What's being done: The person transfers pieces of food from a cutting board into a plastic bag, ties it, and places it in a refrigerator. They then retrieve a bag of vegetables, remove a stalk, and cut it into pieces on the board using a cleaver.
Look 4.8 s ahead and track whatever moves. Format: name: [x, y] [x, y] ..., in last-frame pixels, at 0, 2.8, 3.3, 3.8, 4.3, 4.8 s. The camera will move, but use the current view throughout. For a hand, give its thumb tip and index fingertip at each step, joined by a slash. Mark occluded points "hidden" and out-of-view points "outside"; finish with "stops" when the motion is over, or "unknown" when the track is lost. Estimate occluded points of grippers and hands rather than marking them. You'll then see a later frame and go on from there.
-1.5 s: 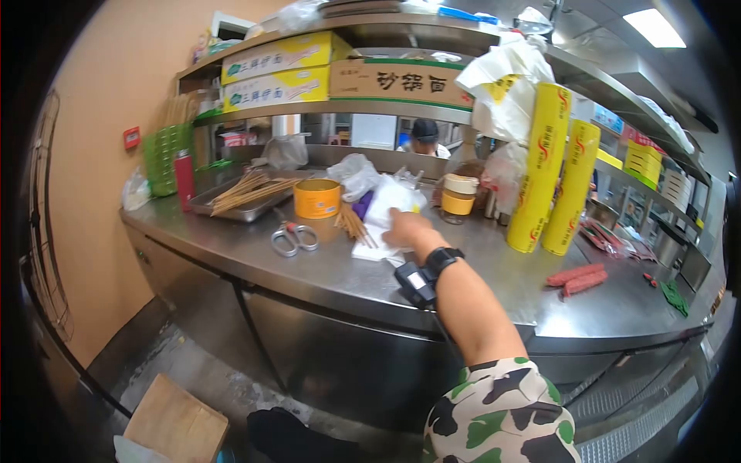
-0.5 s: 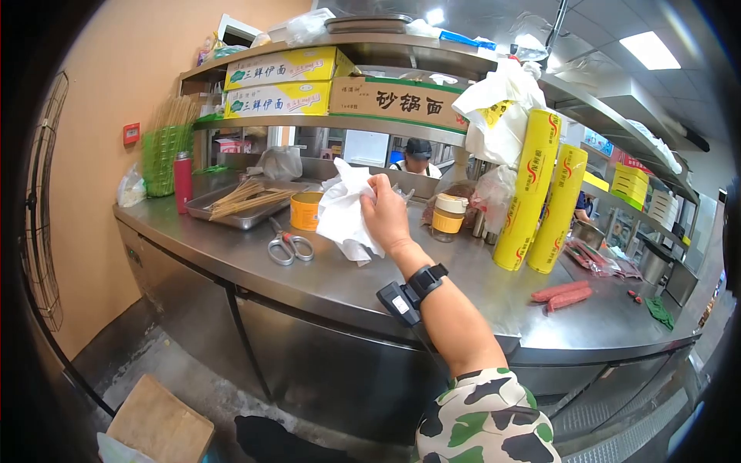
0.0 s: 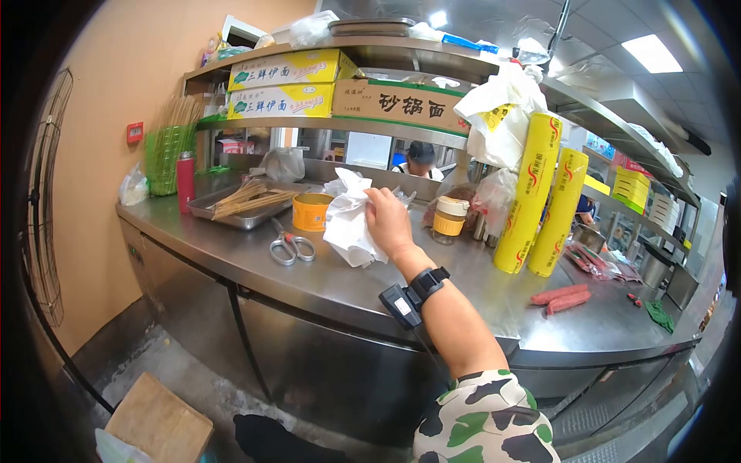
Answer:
white paper towel: [350, 222] hidden hidden hidden [487, 248] [486, 247]

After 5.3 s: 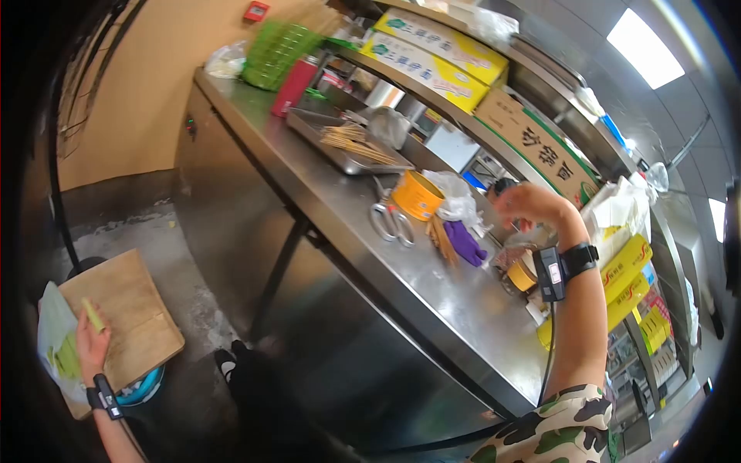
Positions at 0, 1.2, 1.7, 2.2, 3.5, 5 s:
short peeled green stalk piece: [93, 315] hidden hidden hidden [98, 369] hidden
left hand: [85, 311]/[89, 302] [110, 328]/[116, 328] unknown
right hand: [501, 214]/[499, 218] [218, 368]/[225, 366] unknown

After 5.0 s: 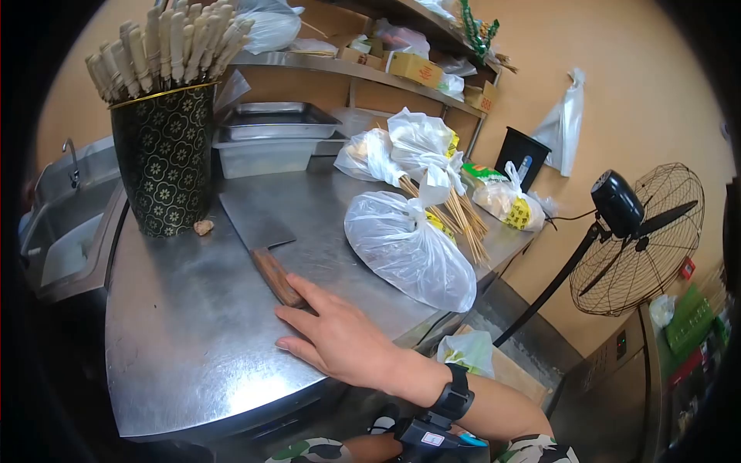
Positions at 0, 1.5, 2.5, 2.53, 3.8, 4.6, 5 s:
cleaver with wooden handle: [262, 237] [590, 400] [555, 433] [556, 433] [524, 414] [558, 401] [559, 406]
short peeled green stalk piece: hidden [471, 414] [508, 394] [507, 391] [493, 364] [509, 402] [509, 426]
left hand: outside/[399, 450] [472, 420]/[470, 415] [511, 395]/[509, 395] [511, 391]/[509, 392] [496, 361]/[495, 360] [507, 405]/[512, 399] [503, 424]/[509, 420]
right hand: [288, 347]/[289, 315] [597, 412]/[585, 417] [543, 444]/[539, 448] [546, 444]/[543, 447] [520, 425]/[524, 421] [549, 416]/[544, 417] [556, 414]/[552, 416]

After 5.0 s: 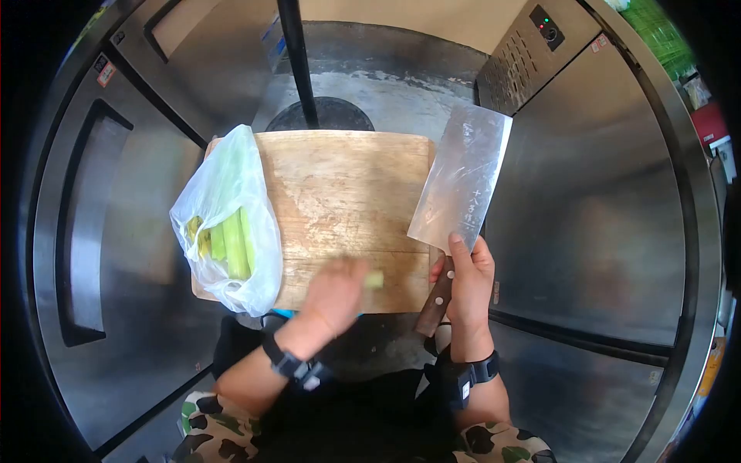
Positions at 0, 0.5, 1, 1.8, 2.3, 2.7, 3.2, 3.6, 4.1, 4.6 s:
cleaver with wooden handle: [456, 203] [426, 193] [395, 231] [293, 199] [279, 205] [232, 215] [216, 191] [227, 192] [205, 198] [192, 179]
purple cloth: hidden hidden hidden hidden hidden [678, 388] [419, 213] [323, 250] [367, 202] [290, 162]
short peeled green stalk piece: [369, 279] [336, 250] hidden hidden hidden hidden hidden hidden [201, 229] [190, 205]
left hand: [353, 282]/[361, 271] [358, 259]/[356, 247] [367, 307]/[370, 280] [291, 244]/[308, 244] [280, 249]/[299, 237] [245, 244]/[258, 239] [224, 220]/[239, 216] [235, 214]/[249, 212] [214, 216]/[227, 215] [196, 189]/[209, 186]
right hand: [455, 234]/[446, 237] [411, 241]/[399, 227] [373, 282]/[363, 260] unknown

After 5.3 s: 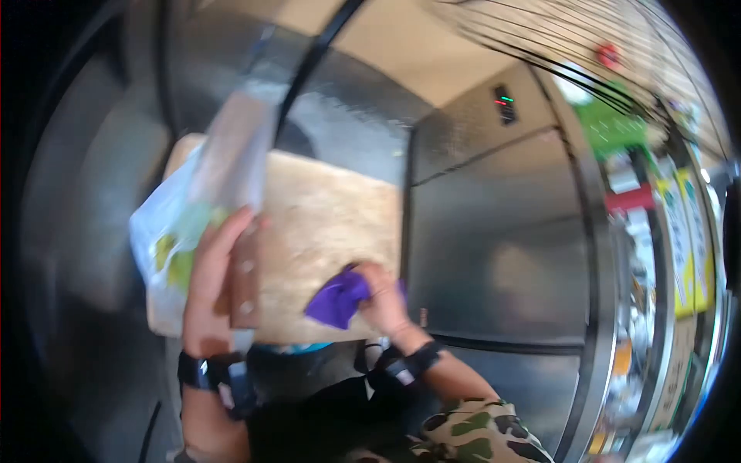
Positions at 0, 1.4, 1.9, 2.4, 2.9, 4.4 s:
cleaver with wooden handle: [236, 179] [346, 272] [369, 253] [407, 270] [361, 291] [354, 296]
short peeled green stalk piece: hidden [330, 302] [352, 289] [325, 292] [322, 291] [339, 307]
left hand: [245, 209]/[252, 215] [363, 303]/[360, 306] [376, 293]/[369, 281] [309, 292]/[336, 269] [320, 296]/[318, 274] [329, 312]/[336, 300]
right hand: [365, 300]/[356, 274] [388, 316]/[365, 306] [374, 273]/[363, 272] [415, 288]/[406, 283] [380, 328]/[378, 322] [378, 335]/[377, 328]

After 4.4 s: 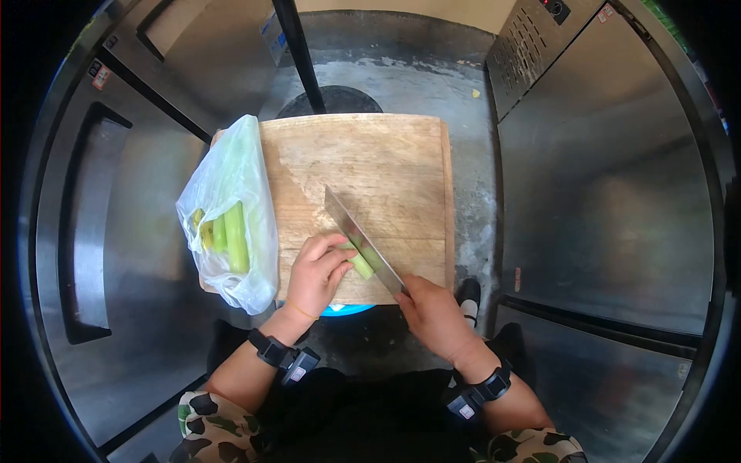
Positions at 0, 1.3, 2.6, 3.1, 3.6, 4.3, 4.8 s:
cleaver with wooden handle: [368, 247] [371, 274] [371, 266] [369, 269] [364, 248] [368, 261] [363, 262]
right hand: [400, 296]/[403, 288] [425, 329]/[424, 313] [417, 321]/[419, 311] [423, 325]/[420, 312] [401, 303]/[402, 291] [408, 319]/[413, 310] [401, 310]/[400, 300]

